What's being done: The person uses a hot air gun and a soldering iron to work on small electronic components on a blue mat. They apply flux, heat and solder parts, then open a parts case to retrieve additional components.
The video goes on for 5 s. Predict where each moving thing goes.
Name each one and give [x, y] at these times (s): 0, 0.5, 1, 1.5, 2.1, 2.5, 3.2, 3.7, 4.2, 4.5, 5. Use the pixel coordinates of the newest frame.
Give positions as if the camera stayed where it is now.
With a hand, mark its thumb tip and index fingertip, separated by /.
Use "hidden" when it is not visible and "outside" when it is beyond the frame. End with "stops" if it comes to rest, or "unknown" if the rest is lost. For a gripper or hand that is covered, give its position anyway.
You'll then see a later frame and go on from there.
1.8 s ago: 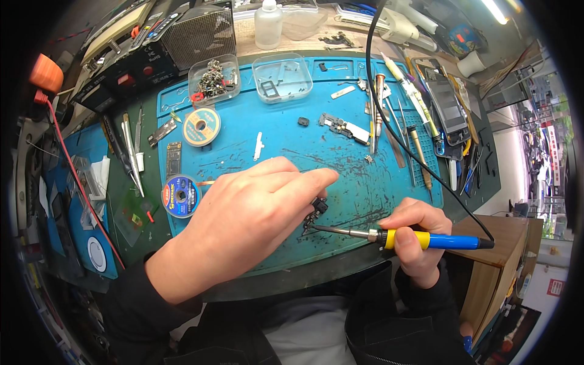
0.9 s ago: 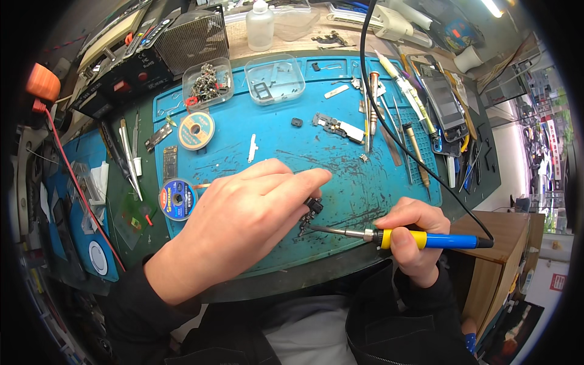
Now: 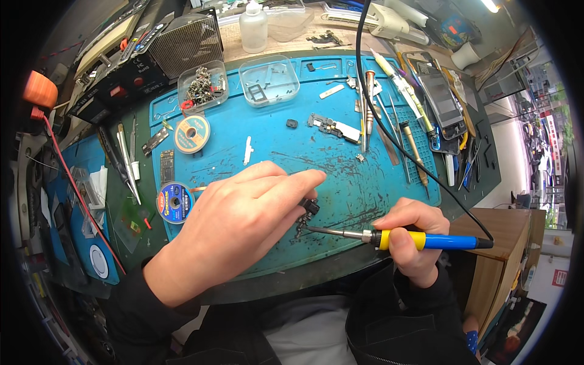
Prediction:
blue and yellow soldering iron: [385, 240] [407, 233] [412, 215] [321, 186] [383, 254] [372, 277] [365, 279] [365, 279] [365, 277] [367, 279] [363, 276]
blue spool of desoldering wick: [175, 203] [175, 203] [179, 203] [233, 239] [248, 241] [251, 241] hidden hidden hidden hidden [245, 243]
left hand: [291, 213]/[317, 178] [290, 213]/[316, 178] [187, 218]/[179, 181] [253, 235]/[251, 221] [267, 226]/[267, 220] stops
right hand: [382, 232]/[376, 223] [415, 225]/[398, 218] [420, 206]/[405, 199] [315, 218]/[296, 195] [355, 286]/[369, 231] [363, 280]/[371, 260] [352, 277]/[354, 257] [353, 273]/[353, 257] stops

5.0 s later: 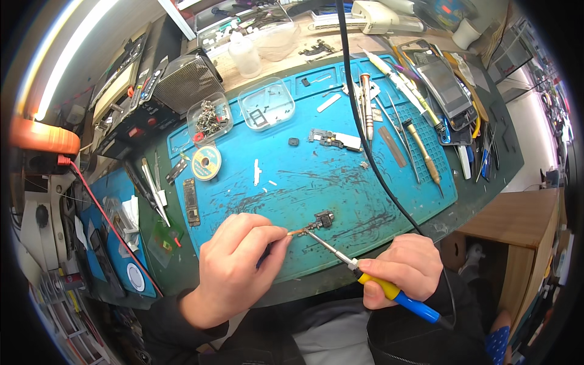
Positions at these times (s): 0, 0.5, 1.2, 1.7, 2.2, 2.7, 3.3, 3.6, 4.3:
blue and yellow soldering iron: [374, 281] [380, 281] [378, 280] [395, 253] [461, 201] hidden hidden hidden [380, 222]
blue spool of desoldering wick: [264, 254] [265, 253] [267, 251] [192, 221] [204, 216] stops
left hand: [281, 238]/[280, 233] [282, 237]/[282, 234] [282, 237]/[280, 232] [211, 204]/[206, 200] [195, 211]/[196, 207] [228, 247]/[233, 243] [88, 210]/[79, 204] [61, 215]/[66, 203] [228, 276]/[273, 259]
right hand: [364, 277]/[362, 261] [367, 276]/[365, 261] [364, 276]/[364, 260] [366, 262]/[389, 234] [472, 217]/[467, 186] unknown

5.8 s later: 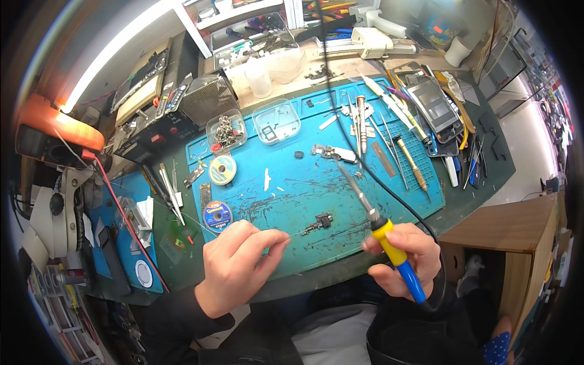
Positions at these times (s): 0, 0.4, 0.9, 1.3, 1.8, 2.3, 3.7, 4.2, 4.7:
blue and yellow soldering iron: [386, 237] [380, 272] [376, 272] [373, 271] [376, 273] [372, 272] stops
thin strand of solder wire: [137, 194] [145, 196] [144, 196] [146, 197] [150, 203] stops
right hand: [364, 272]/[384, 234] [359, 276]/[371, 256] [369, 270]/[371, 258] [365, 269]/[368, 256] [369, 269]/[371, 257] [365, 268]/[367, 257] stops

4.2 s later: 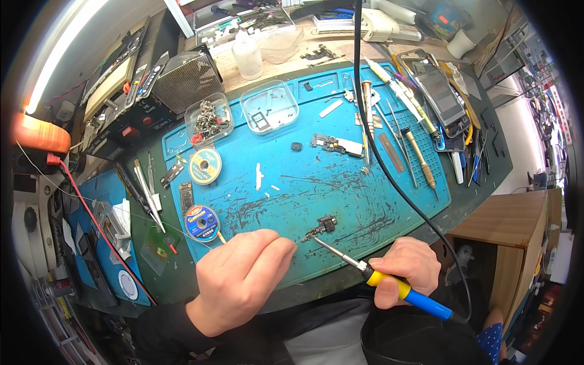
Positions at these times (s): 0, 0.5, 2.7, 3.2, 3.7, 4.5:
blue and yellow soldering iron: [378, 279] [378, 280] [392, 272] [392, 271] [392, 271] [390, 277]
thin strand of solder wire: [123, 210] [124, 210] [132, 205] stops

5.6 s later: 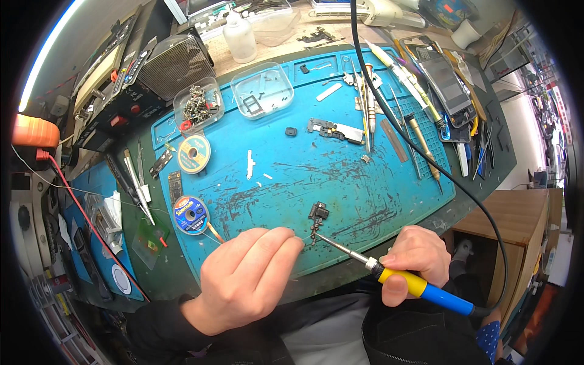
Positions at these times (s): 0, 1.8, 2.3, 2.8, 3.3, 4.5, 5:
blue and yellow soldering iron: [391, 276] [401, 252] [399, 256] [399, 255] [416, 254] hidden hidden
right hand: [375, 279]/[383, 262] [405, 240]/[393, 235] [399, 243]/[391, 237] [399, 243]/[391, 236] [432, 254]/[408, 234] unknown

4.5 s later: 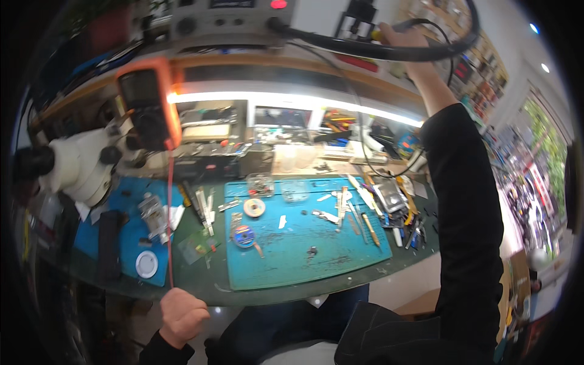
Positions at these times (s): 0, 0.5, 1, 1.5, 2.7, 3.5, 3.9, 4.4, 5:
black parts case with barcode label: hidden hidden hidden hidden [230, 307] [241, 286] [242, 286] [242, 281] [237, 287]
left hand: [201, 314]/[206, 314] [242, 322]/[243, 303] [294, 337]/[289, 331] [234, 296]/[219, 279] [207, 322]/[212, 311] [243, 330]/[232, 313] [245, 333]/[234, 313] [213, 316]/[224, 313] [180, 280]/[167, 249]
right hand: [378, 38]/[382, 27] [371, 73]/[363, 82] [335, 329]/[326, 314] [309, 337]/[300, 324] [291, 293]/[289, 296] [286, 289]/[288, 274] [286, 310]/[277, 297] [282, 318]/[280, 298] [271, 308]/[283, 270]

